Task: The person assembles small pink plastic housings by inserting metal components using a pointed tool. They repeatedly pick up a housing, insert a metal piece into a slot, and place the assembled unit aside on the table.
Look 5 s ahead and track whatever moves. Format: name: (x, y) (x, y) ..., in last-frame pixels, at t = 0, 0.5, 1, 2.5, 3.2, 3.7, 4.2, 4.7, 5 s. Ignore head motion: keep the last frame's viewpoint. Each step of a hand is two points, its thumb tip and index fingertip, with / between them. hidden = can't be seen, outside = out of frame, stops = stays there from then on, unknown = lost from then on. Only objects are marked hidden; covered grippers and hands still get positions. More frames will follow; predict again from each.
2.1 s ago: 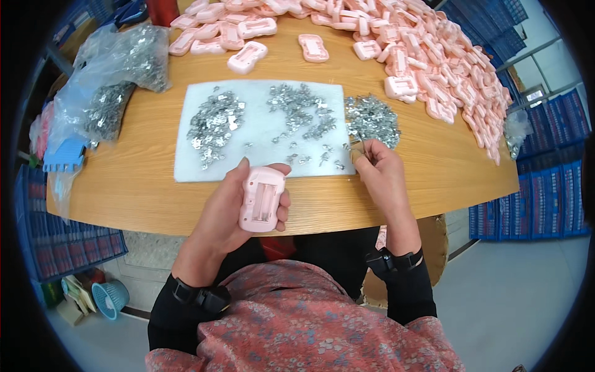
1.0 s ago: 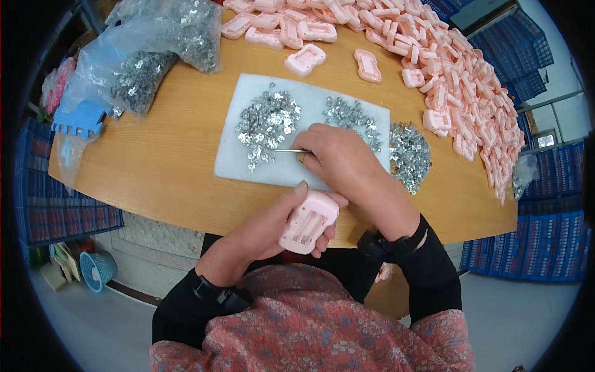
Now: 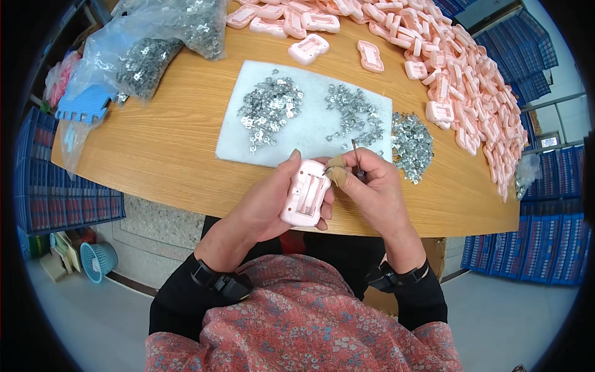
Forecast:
pink plastic housing: (306, 193) (307, 193) (309, 192) (326, 205) (325, 199) (324, 196) (330, 197) (284, 186) (287, 193)
thin pointed metal tool: (357, 160) (352, 170) (333, 189) (365, 172) (368, 166) (365, 164) (367, 165) (347, 169) (340, 166)
left hand: (291, 152)/(330, 167) (295, 152)/(333, 161) (295, 153)/(334, 162) (323, 188)/(333, 167) (332, 195)/(335, 169) (331, 192)/(332, 161) (326, 182)/(332, 160) (286, 151)/(315, 161) (294, 163)/(319, 174)
right hand: (334, 173)/(332, 168) (334, 181)/(339, 175) (336, 195)/(332, 176) (346, 188)/(340, 184) (346, 184)/(340, 176) (347, 182)/(340, 173) (347, 185)/(342, 176) (329, 187)/(329, 169) (325, 185)/(324, 169)

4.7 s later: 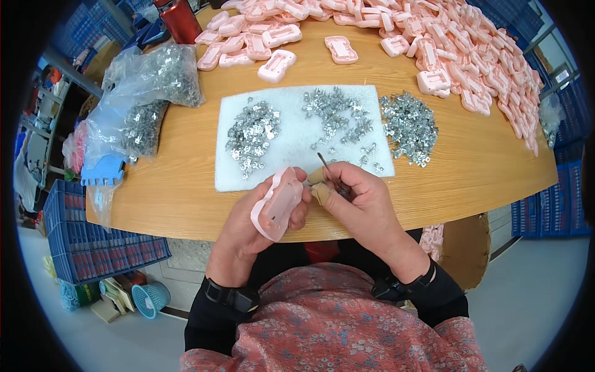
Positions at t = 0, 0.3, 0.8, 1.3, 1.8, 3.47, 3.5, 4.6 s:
pink plastic housing: (277, 204) (280, 210) (286, 212) (299, 208) (270, 201) (291, 198) (291, 199) (311, 214)
thin pointed metal tool: (331, 174) (323, 173) (348, 166) (341, 135) (335, 110) (345, 161) (343, 164) (334, 179)
small metal spring contact: hidden hidden hidden hidden hidden (320, 179) (320, 181) (315, 194)
left hand: (271, 172)/(301, 173) (279, 182)/(308, 185) (289, 190)/(314, 186) (299, 196)/(306, 170) (276, 193)/(296, 168) (279, 166)/(314, 160) (276, 164)/(315, 160) (298, 171)/(334, 188)
right hand: (317, 196)/(313, 179) (312, 195)/(309, 180) (325, 193)/(326, 180) (318, 216)/(313, 192) (330, 119)/(329, 109) (332, 186)/(327, 174) (332, 186)/(328, 174) (332, 192)/(329, 175)

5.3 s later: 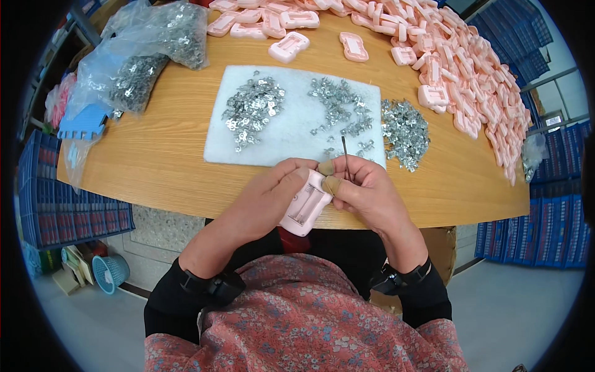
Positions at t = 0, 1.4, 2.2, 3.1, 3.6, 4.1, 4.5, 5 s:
pink plastic housing: (305, 202) (280, 200) (420, 253) hidden hidden hidden hidden hidden
pink plastic housing: (353, 46) (353, 46) (353, 46) (376, 51) (306, 144) (241, 170) (241, 170) (239, 177)
thin pointed metal tool: (346, 157) (341, 168) hidden (460, 229) (443, 170) (435, 160) (437, 165) (439, 172)
left hand: (302, 170)/(312, 164) (284, 174)/(312, 185) (378, 163)/(377, 162) (368, 63)/(369, 32) (319, 158)/(297, 116) (264, 176)/(229, 151) (263, 174)/(226, 151) (261, 185)/(230, 159)
right hand: (325, 181)/(323, 180) (322, 188)/(316, 174) (430, 258)/(429, 255) (456, 232)/(457, 226) (433, 173)/(427, 169) (429, 165)/(424, 157) (430, 167)/(423, 162) (431, 171)/(425, 167)

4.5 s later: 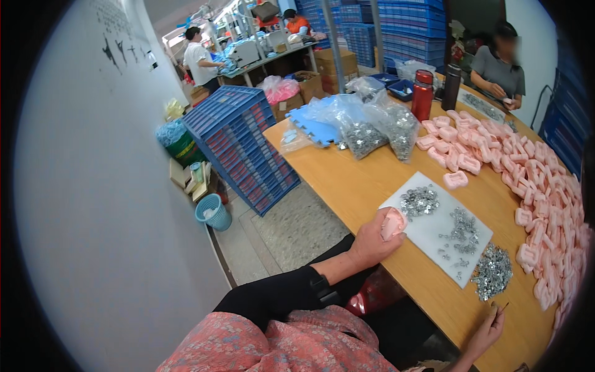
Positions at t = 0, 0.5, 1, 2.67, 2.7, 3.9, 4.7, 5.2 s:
pink plastic housing: (392, 224) (388, 228) (395, 235) (411, 272) (411, 272) (421, 271) (409, 247) (409, 246)
thin pointed metal tool: (501, 312) (499, 319) (508, 329) hidden hidden (461, 266) (477, 280) (471, 265)
left hand: (401, 234)/(393, 210) (396, 239)/(391, 216) (397, 248)/(399, 222) (425, 246)/(437, 256) (424, 244)/(436, 255) (432, 241)/(436, 251) (420, 222)/(433, 243) (419, 218)/(433, 247)
right hand: (495, 310)/(493, 306) (494, 314)/(492, 311) (509, 325)/(511, 318) (432, 263)/(434, 257) (430, 263)/(432, 256) (442, 265)/(442, 259) (471, 278)/(476, 270) (467, 267)/(469, 259)

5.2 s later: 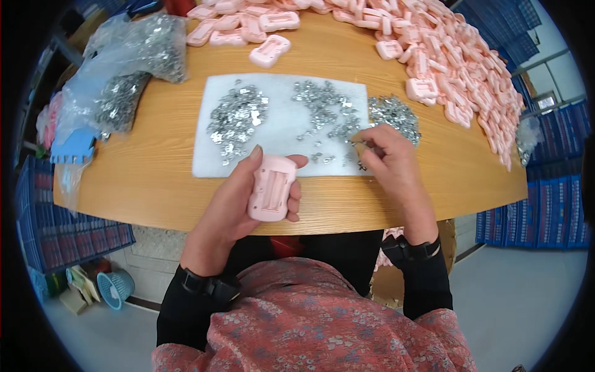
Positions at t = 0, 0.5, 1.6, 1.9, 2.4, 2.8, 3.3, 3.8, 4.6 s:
pink plastic housing: (272, 189) (271, 184) (273, 155) (289, 159) (297, 205) (299, 200) (307, 204) stops
thin pointed metal tool: (368, 145) (317, 176) (330, 168) (335, 160) (342, 177) (337, 169) (333, 172) (328, 189) (351, 190)
small metal spring contact: hidden (299, 181) (312, 194) (316, 183) (323, 212) (321, 188) (319, 186) hidden hidden
left hand: (255, 146)/(303, 162) (289, 180)/(300, 158) (262, 130)/(284, 113) (287, 153)/(290, 117) (302, 190)/(323, 175) (297, 167)/(318, 164) (302, 172)/(329, 179) (307, 173)/(330, 174) (301, 172)/(326, 173)
right hand: (365, 150)/(360, 139) (322, 187)/(314, 171) (321, 182)/(312, 187) (324, 173)/(314, 177) (336, 206)/(326, 204) (335, 191)/(339, 177) (338, 183)/(335, 170) (333, 195)/(330, 183) (343, 198)/(343, 185)

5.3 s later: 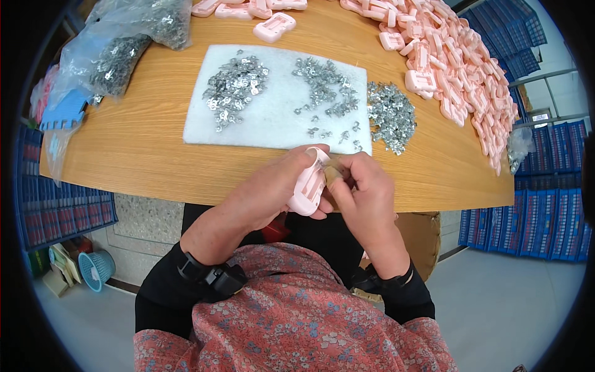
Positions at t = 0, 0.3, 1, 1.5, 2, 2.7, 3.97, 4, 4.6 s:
pink plastic housing: (310, 181) (307, 179) (309, 184) (307, 189) (296, 170) (269, 160) (291, 212) (286, 206) (259, 192)
thin pointed metal tool: (337, 165) (326, 165) (341, 158) (344, 155) (359, 147) (316, 172) (362, 201) (373, 189) (252, 119)
left hand: (310, 149)/(330, 154) (303, 147)/(325, 154) (307, 148)/(329, 148) (304, 168)/(318, 147) (296, 152)/(315, 143) (284, 135)/(305, 144) (306, 180)/(321, 184) (299, 175)/(318, 185) (271, 185)/(296, 178)
right hand: (334, 177)/(336, 166) (331, 182)/(327, 161) (331, 170)/(330, 163) (326, 171)/(327, 174) (345, 163)/(335, 156) (309, 177)/(304, 153) (335, 203)/(337, 178) (343, 192)/(347, 169) (256, 126)/(253, 116)

